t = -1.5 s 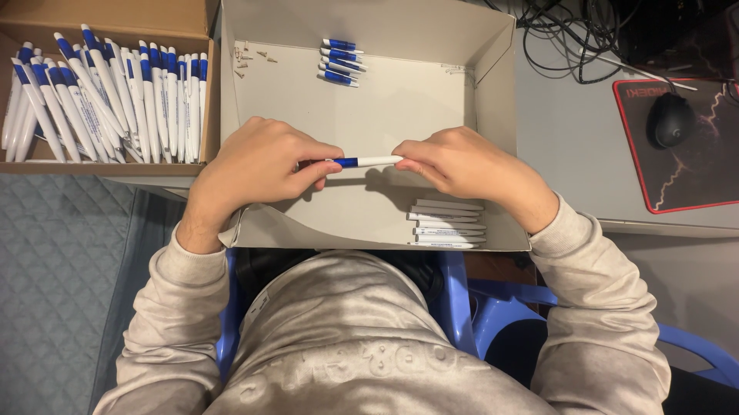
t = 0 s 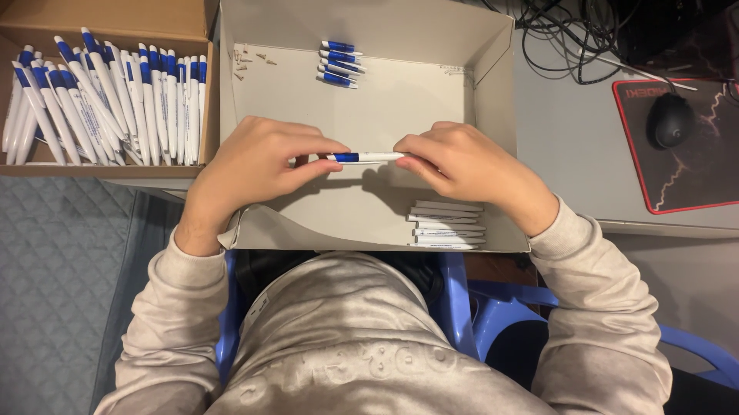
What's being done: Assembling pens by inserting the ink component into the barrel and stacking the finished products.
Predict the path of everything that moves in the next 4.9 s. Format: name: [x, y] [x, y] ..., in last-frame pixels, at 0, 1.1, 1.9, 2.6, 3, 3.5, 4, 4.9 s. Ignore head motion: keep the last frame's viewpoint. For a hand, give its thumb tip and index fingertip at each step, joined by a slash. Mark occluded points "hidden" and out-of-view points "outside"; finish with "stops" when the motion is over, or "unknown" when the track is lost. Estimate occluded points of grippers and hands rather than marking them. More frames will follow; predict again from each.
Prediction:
white pen barrel: [380, 157] [395, 150] [392, 159] stops
left hand: [338, 163]/[347, 156] [328, 161]/[341, 156] [330, 163]/[342, 166] [328, 165]/[341, 162] [330, 166]/[341, 159] [328, 161]/[340, 160] [330, 169]/[344, 154] [320, 155]/[336, 160]
right hand: [400, 158]/[405, 164] [444, 149]/[431, 149] [431, 157]/[422, 159] [435, 154]/[426, 157] [437, 150]/[428, 154] [436, 151]/[427, 155] [435, 152]/[428, 153] [434, 153]/[437, 170]

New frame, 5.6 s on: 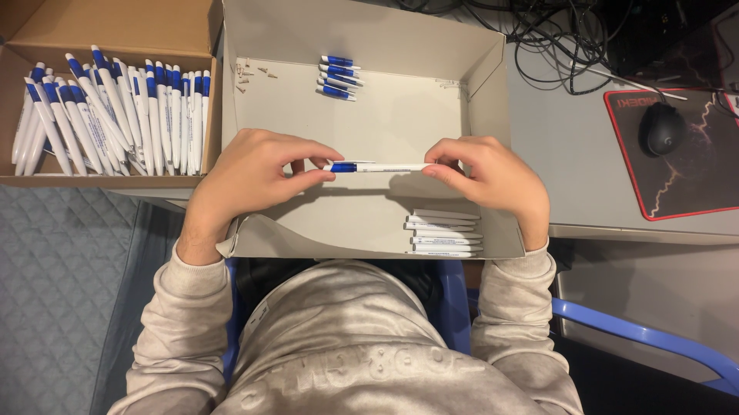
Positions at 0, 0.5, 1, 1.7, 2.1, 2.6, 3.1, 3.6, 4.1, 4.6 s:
left hand: [328, 174]/[339, 161] [322, 170]/[335, 176] [323, 172]/[338, 165] [327, 173]/[338, 165] [322, 173]/[333, 172] [326, 173]/[338, 163] stops

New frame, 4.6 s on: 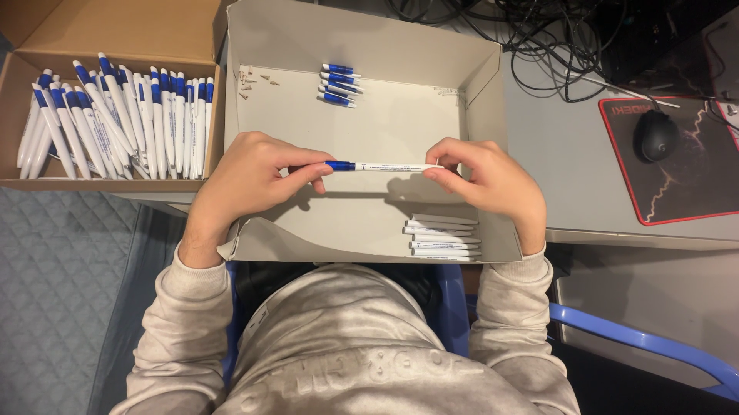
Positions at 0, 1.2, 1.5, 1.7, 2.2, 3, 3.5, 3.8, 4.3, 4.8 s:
white pen barrel: [390, 167] [391, 166] [391, 168] [395, 164] [400, 157] [401, 151] [399, 158] [397, 158] [397, 160] [402, 154]
blue pen grip tip: [339, 166] [340, 166] [341, 167] [341, 166] [333, 148] [312, 96] [342, 63] [343, 68] stops
small metal spring: hidden hidden hidden hidden hidden [355, 144] [352, 153] [350, 155] [350, 158] [354, 147]
left hand: [320, 167]/[338, 165] [320, 167]/[339, 163] [319, 167]/[339, 166] [317, 167]/[334, 172] [315, 150]/[331, 145] [293, 103]/[301, 84] [300, 59]/[308, 75] [299, 67]/[307, 75] [319, 75]/[310, 74] [319, 114]/[327, 100]

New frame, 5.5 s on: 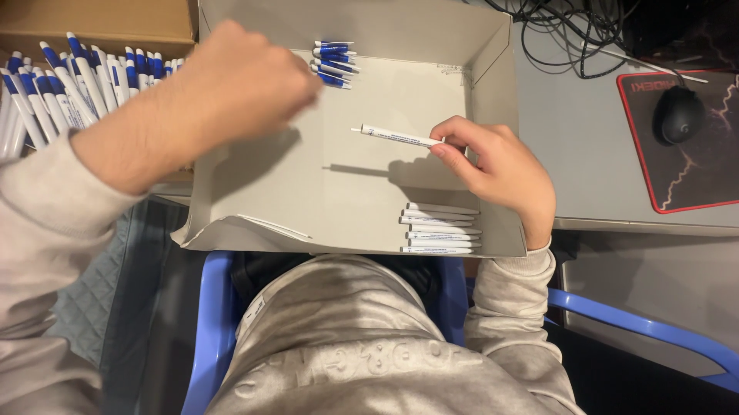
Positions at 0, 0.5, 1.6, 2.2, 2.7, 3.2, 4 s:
white pen barrel: [401, 137] [400, 140] [415, 153] [417, 153] [416, 151] [417, 152] [415, 160]
thin white ink refill: [356, 130] [356, 134] hidden [346, 151] [323, 166] [282, 226] [278, 228]
left hand: [292, 109]/[280, 104] [214, 43]/[226, 51] [347, 149]/[334, 156] [294, 149]/[278, 156] [279, 159]/[253, 161] [246, 190]/[236, 193] [366, 169]/[377, 168]
right hand: [437, 148]/[436, 148] [438, 150]/[436, 149] [427, 164]/[418, 151] [435, 155]/[416, 150] [436, 153]/[418, 150] [434, 154]/[416, 151] [425, 164]/[407, 158]

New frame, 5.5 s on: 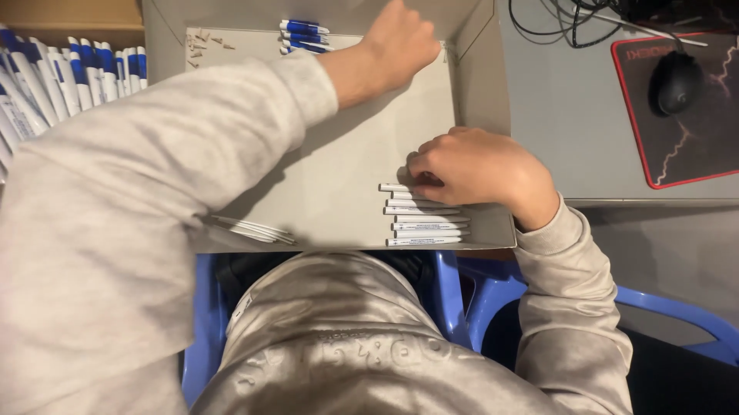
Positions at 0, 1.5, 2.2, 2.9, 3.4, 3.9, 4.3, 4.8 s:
white and blue pen: hidden hidden hidden hidden [251, 117] [300, 135] [308, 142] [321, 132]
left hand: [393, 54]/[404, 75] [81, 36]/[56, 25] [86, 64]/[74, 59] unknown
right hand: [421, 187]/[441, 186] [419, 175]/[414, 181] [418, 226]/[411, 223] [414, 263]/[418, 267] [449, 286]/[457, 294] [420, 265]/[430, 280] [383, 123]/[375, 133] [388, 135]/[378, 139]

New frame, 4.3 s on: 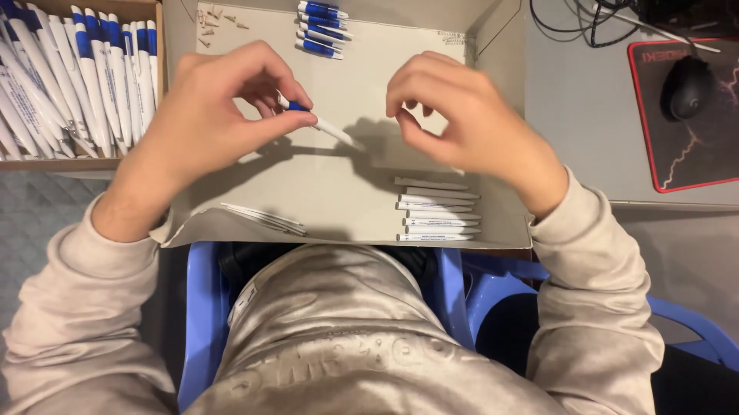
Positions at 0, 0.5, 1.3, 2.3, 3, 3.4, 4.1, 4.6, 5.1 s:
white and blue pen: [322, 123] [337, 114] [327, 98] [357, 132] [358, 137] stops
left hand: [315, 119]/[291, 104] [310, 109]/[317, 103] [305, 107]/[302, 92] [307, 148]/[309, 139] [312, 150]/[319, 134] [316, 157]/[323, 140] [317, 149]/[325, 141] [318, 150]/[328, 140] [312, 148]/[325, 133]
right hand: [404, 106]/[395, 116] [405, 120]/[396, 124] [381, 136]/[367, 98] [422, 128]/[415, 126] [422, 129]/[396, 125] [429, 131]/[416, 143] [424, 125]/[417, 141] stops

